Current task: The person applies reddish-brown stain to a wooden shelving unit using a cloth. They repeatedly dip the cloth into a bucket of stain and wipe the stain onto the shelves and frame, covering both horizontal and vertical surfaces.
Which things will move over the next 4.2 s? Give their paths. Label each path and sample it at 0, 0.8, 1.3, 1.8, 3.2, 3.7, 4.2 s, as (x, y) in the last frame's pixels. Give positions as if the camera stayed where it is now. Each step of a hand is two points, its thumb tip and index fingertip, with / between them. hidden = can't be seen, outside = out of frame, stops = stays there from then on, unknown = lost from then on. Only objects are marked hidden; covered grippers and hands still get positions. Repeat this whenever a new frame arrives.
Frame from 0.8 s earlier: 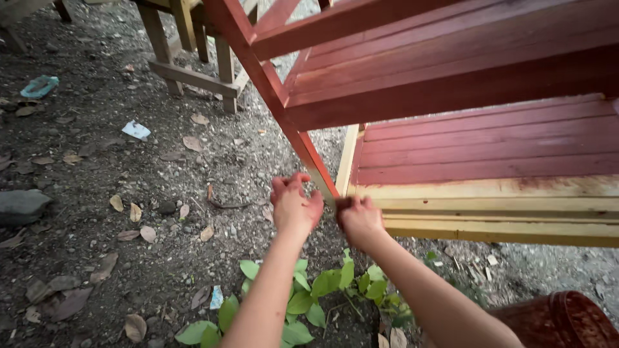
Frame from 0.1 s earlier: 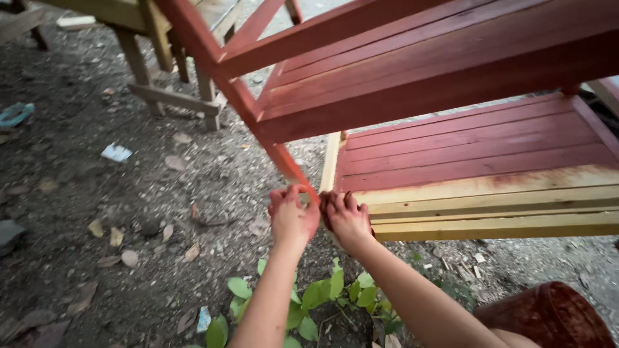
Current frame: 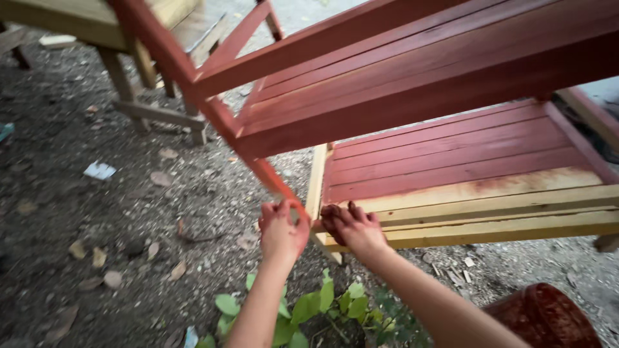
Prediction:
stain-soaked reddish-brown cloth: (334, 218) (533, 203) (498, 199) (432, 207) (507, 333) (571, 342) outside
left hand: (308, 214)/(296, 202) (429, 212)/(424, 189) (419, 210)/(414, 186) (436, 195)/(430, 181) (482, 284)/(486, 278) (506, 283)/(515, 277) (584, 288)/(592, 320)
right hand: (340, 229)/(325, 204) (524, 207)/(521, 193) (511, 217)/(497, 199) (434, 233)/(436, 193) (505, 334)/(499, 325) (579, 337)/(563, 316) outside/(581, 324)

